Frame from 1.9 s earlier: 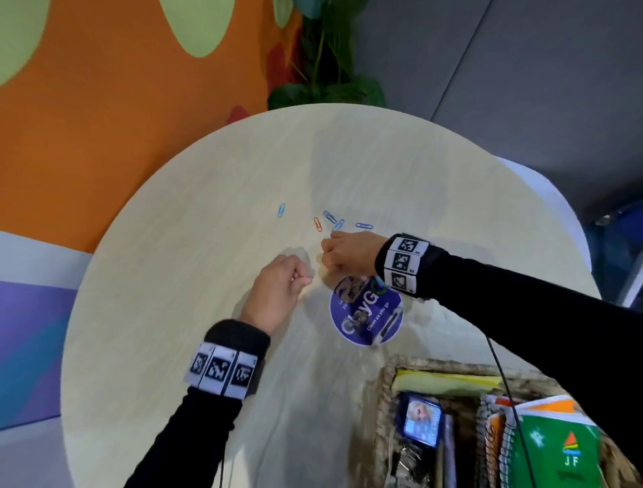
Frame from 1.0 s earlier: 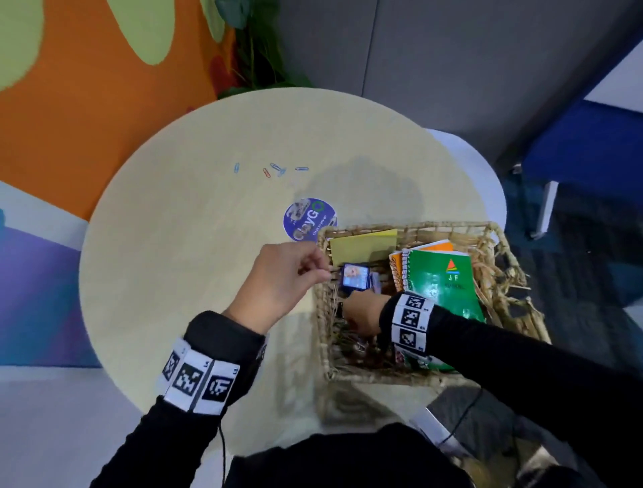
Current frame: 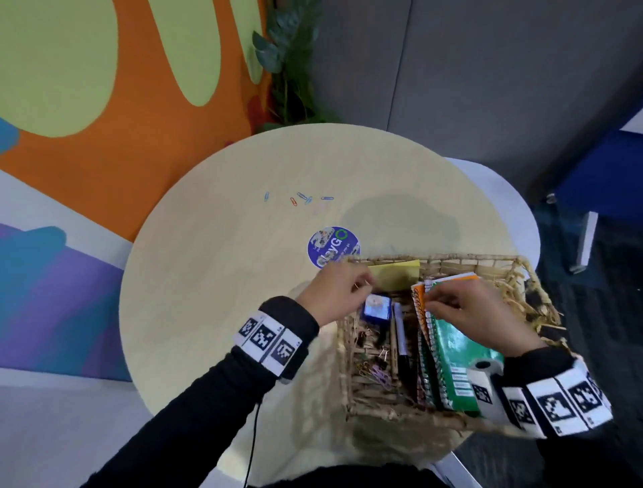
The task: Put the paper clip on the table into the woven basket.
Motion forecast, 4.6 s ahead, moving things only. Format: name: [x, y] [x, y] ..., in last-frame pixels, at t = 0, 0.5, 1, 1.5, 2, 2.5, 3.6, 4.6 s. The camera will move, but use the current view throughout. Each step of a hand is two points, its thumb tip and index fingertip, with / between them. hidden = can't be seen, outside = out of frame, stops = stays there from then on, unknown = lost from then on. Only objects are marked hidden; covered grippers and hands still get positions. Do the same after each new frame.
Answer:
left hand: [368, 288]/[373, 285] [257, 223]/[260, 221] [263, 193]/[262, 195] [266, 193]/[259, 197] [310, 189]/[313, 193] [369, 329]/[368, 324] [313, 215]/[317, 209] [294, 199]/[295, 200]
right hand: [428, 308]/[424, 308] [305, 191]/[306, 196] [293, 200]/[297, 202] [304, 175]/[308, 180] [379, 327]/[377, 333] [374, 344]/[377, 338] [377, 220]/[376, 223] [318, 208]/[322, 209]

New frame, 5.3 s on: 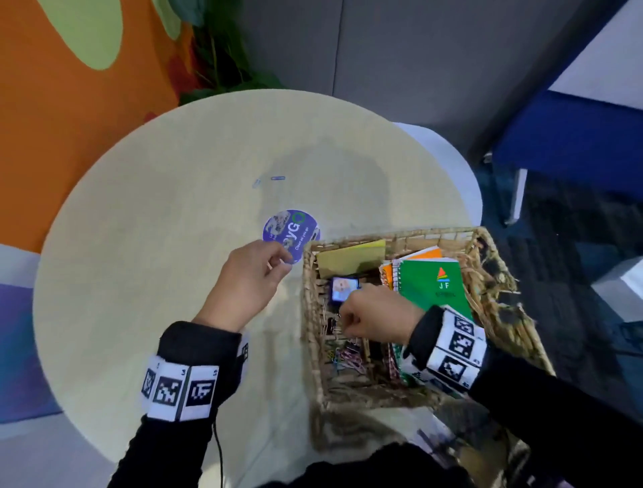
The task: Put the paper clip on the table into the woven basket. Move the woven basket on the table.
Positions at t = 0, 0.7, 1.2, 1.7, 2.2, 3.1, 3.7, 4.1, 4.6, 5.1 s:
woven basket: [417, 317] [417, 317] [417, 317] [417, 317] [417, 317] [417, 317] [417, 317] [417, 317] [417, 317] [404, 305]
blue paper clip: [277, 178] [277, 178] [277, 178] [277, 178] [275, 176] [314, 225] hidden hidden hidden hidden
left hand: [288, 263]/[291, 263] [341, 354]/[345, 354] [385, 345]/[370, 346] [264, 192]/[258, 186] [254, 175]/[250, 183] [271, 250]/[277, 248] [337, 349]/[339, 347] [340, 350]/[345, 357] [327, 294]/[299, 261] [317, 324]/[307, 321]
right hand: [347, 328]/[347, 327] [375, 329]/[384, 325] [403, 317]/[404, 315] [331, 176]/[328, 180] [276, 169]/[279, 166] [322, 216]/[313, 220] [345, 345]/[343, 334] [441, 315]/[443, 307] [540, 358]/[552, 350] [539, 356]/[527, 370]

